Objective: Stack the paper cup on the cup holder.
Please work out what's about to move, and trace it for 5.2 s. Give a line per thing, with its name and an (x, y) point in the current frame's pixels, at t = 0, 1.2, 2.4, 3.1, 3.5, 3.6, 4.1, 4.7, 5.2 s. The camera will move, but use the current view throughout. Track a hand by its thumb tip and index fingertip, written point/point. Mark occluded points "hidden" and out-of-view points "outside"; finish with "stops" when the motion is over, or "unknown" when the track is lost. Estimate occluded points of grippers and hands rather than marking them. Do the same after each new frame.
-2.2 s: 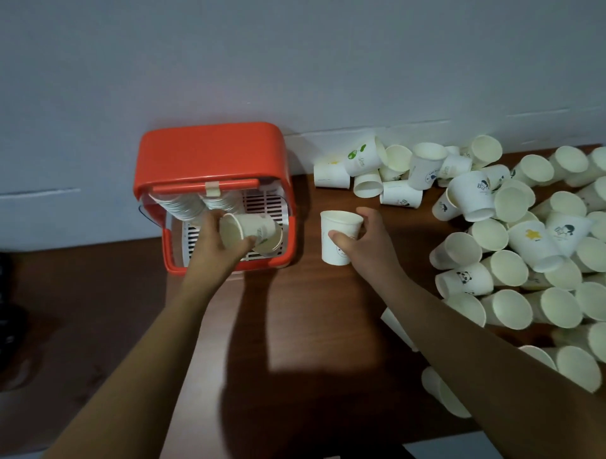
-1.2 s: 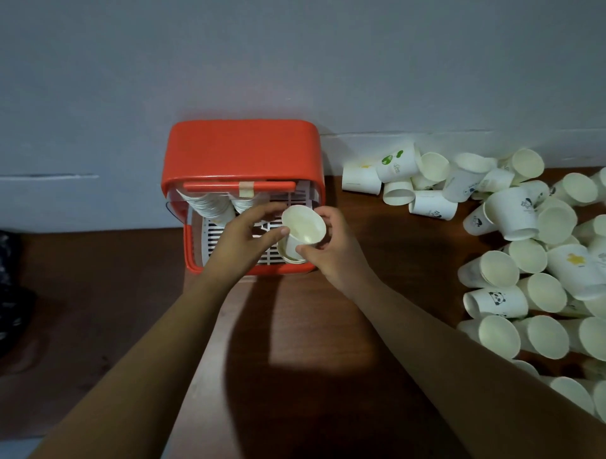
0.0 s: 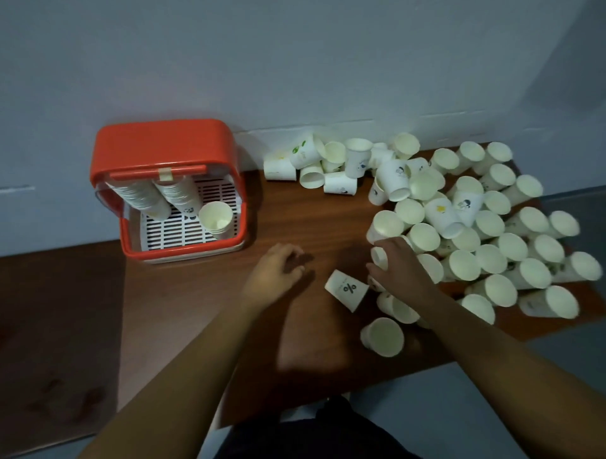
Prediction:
white paper cup with percent sign: (347, 290) (280, 255) (214, 221) hidden hidden hidden hidden hidden hidden
white paper cup with black print: hidden (347, 239) (233, 198) (215, 219) stops
white paper cup with dark logo: (383, 337) (383, 337) (383, 337) (383, 337) (383, 337) (383, 337) (383, 337) (376, 336) (337, 334)
white paper cup with yellow mark: (442, 308) (442, 308) (442, 308) (442, 308) (442, 308) (442, 308) (442, 308) (438, 314) (421, 330)
left hand: (301, 269)/(303, 257) (296, 269)/(270, 236) (218, 239)/(208, 208) (202, 230)/(201, 208) (198, 239)/(193, 227) (215, 259)/(212, 248) (378, 349)/(368, 314) (396, 357)/(377, 324) (354, 350)/(334, 319)
right hand: (367, 266)/(376, 246) (349, 247)/(348, 217) (232, 206)/(240, 180) (212, 233)/(218, 201) (244, 231)/(253, 203) (282, 242)/(292, 212) (441, 346)/(456, 314) (441, 336)/(443, 307) (420, 349)/(429, 316)

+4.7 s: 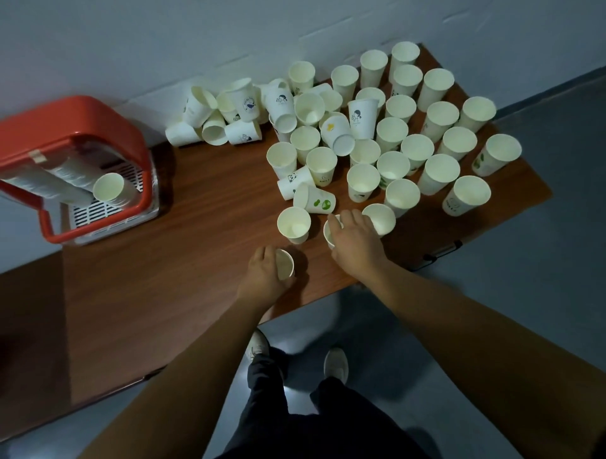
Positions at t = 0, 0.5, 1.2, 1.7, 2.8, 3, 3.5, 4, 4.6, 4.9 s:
white paper cup with dark logo: (282, 264) (241, 268) (85, 205) (124, 189) hidden hidden hidden hidden hidden hidden
white paper cup with yellow mark: (333, 230) (306, 246) (144, 197) (123, 169) (106, 187) stops
white paper cup: (294, 224) (294, 224) (294, 224) (294, 224) (294, 224) (294, 224) (294, 224) (271, 221) (207, 212) (92, 186)
white paper cup with green spots: (314, 200) (314, 200) (314, 200) (314, 200) (314, 200) (314, 200) (314, 200) (310, 205) (261, 210) (182, 177)
left hand: (294, 277)/(276, 252) (247, 278)/(229, 255) (81, 209)/(47, 186) (120, 198)/(104, 173) (98, 201)/(96, 185) (101, 214)/(99, 205) (249, 243)/(246, 222) (275, 238)/(264, 210) (216, 222)/(192, 201) (110, 191)/(76, 176)
right hand: (340, 251)/(339, 222) (307, 263)/(314, 231) (135, 208)/(150, 174) (112, 177)/(131, 145) (102, 203)/(107, 171) (145, 199)/(154, 170) (296, 232)/(306, 209) (302, 222)/(300, 201) (256, 217)/(254, 190) (171, 183)/(172, 148)

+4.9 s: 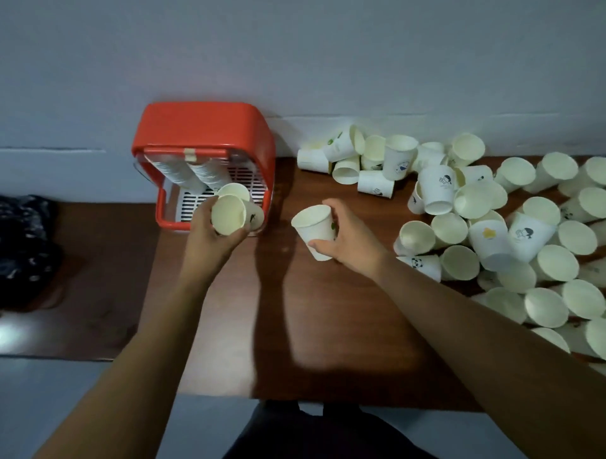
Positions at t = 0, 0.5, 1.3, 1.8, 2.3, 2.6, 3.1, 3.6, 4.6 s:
white paper cup: (234, 215) (230, 194) hidden hidden hidden hidden hidden hidden hidden
white paper cup with green spots: (315, 230) (272, 190) (227, 192) (234, 199) stops
white paper cup with panda print: (420, 267) (420, 267) (420, 267) (420, 267) (420, 267) (420, 267) (417, 267) (405, 263) (289, 233)
white paper cup: (415, 238) (415, 238) (415, 238) (415, 238) (415, 238) (415, 238) (415, 238) (415, 238) (358, 230)
left hand: (249, 227)/(223, 198) (242, 212)/(224, 180) (215, 191)/(215, 174) (225, 204)/(224, 183) (288, 254)/(290, 242) (368, 268)/(366, 247) (404, 290)/(401, 259) (411, 284)/(397, 257) (300, 243)/(279, 219)
right hand: (311, 244)/(322, 203) (257, 198)/(279, 168) (225, 205)/(234, 175) (232, 215)/(246, 186) (366, 269)/(384, 249) (417, 293)/(435, 271) (431, 286)/(437, 278) (417, 282)/(410, 276) (353, 240)/(370, 207)

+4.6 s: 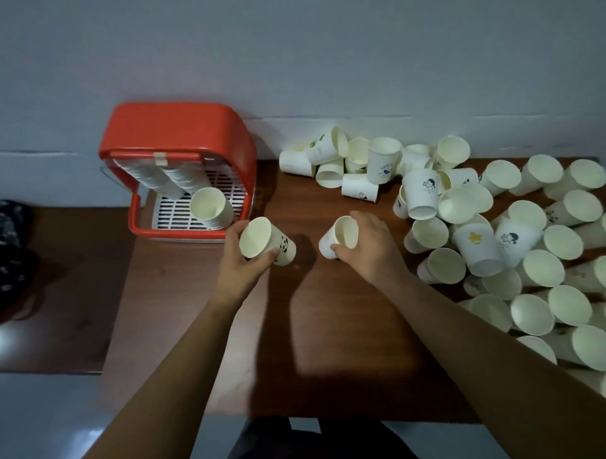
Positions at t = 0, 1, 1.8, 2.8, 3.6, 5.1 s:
white paper cup with panda print: (266, 240) (216, 205) hidden hidden hidden hidden
white paper cup: (339, 237) (251, 217) (206, 203) stops
white paper cup: (536, 350) (536, 350) (536, 350) (536, 350) (463, 363) (172, 233)
white paper cup with dark drawing: (580, 345) (580, 345) (580, 345) (580, 345) (580, 345) (312, 264)
left hand: (277, 251)/(255, 226) (219, 225)/(208, 186) (192, 210)/(195, 189) (315, 289)/(311, 281) (478, 405)/(486, 349) (189, 249)/(149, 212)
right hand: (333, 247)/(351, 212) (239, 223)/(268, 190) (201, 219)/(215, 183) (426, 326)/(448, 313) (487, 408)/(487, 379) (297, 268)/(325, 227)

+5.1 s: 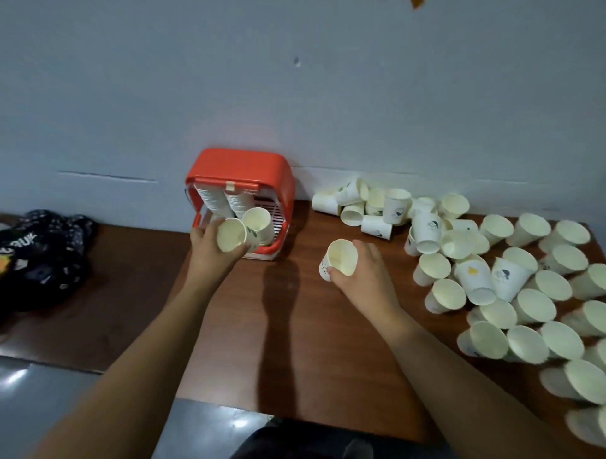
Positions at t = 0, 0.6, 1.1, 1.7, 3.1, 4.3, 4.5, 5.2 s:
white paper cup: (235, 235) (249, 214) hidden hidden hidden hidden hidden hidden
white paper cup with dark drawing: (339, 259) (288, 209) (255, 223) (257, 216) hidden hidden hidden hidden
white paper cup with yellow print: (326, 203) (326, 203) (326, 203) (326, 203) (326, 203) (335, 222) (327, 233) (201, 226)
white paper cup with green leaves: (351, 191) (351, 191) (351, 191) (351, 191) (351, 191) (366, 197) (371, 195) (273, 227)
stack of nested white paper cups: (260, 227) (260, 227) (260, 227) (256, 221) (265, 208) stops
left hand: (248, 245)/(224, 217) (258, 237)/(256, 208) (241, 241)/(243, 225) (243, 228)/(243, 214) (291, 233)/(296, 227) (343, 227)/(328, 208) (335, 233)/(324, 216) (208, 231)/(190, 213)
right hand: (326, 265)/(349, 239) (273, 212)/(296, 192) (246, 235)/(259, 208) (253, 229)/(260, 222) (335, 233)/(350, 222) (375, 204)/(378, 204) (377, 202)/(380, 202) (267, 226)/(280, 211)

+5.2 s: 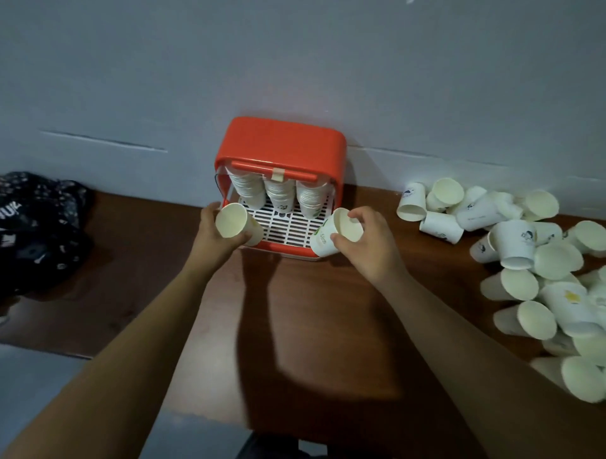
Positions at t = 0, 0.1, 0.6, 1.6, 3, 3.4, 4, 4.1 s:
white paper cup with green leaves: (335, 233) (327, 234) (294, 228) (247, 213) (237, 219) stops
white paper cup with blue-black print: (441, 227) (441, 227) (441, 227) (441, 227) (441, 227) (441, 227) (432, 237) (426, 243)
left hand: (249, 232)/(223, 205) (248, 226)/(229, 197) (258, 236)/(245, 197) (231, 218)/(238, 205) (281, 251)/(283, 242) (400, 206)/(397, 204) (415, 214)/(397, 206) (411, 216)/(393, 209)
right hand: (333, 236)/(348, 215) (325, 238)/(341, 216) (288, 231)/(307, 208) (242, 230)/(248, 195) (335, 246)/(340, 232) (434, 223)/(447, 208) (434, 245)/(439, 233) (426, 252)/(434, 236)

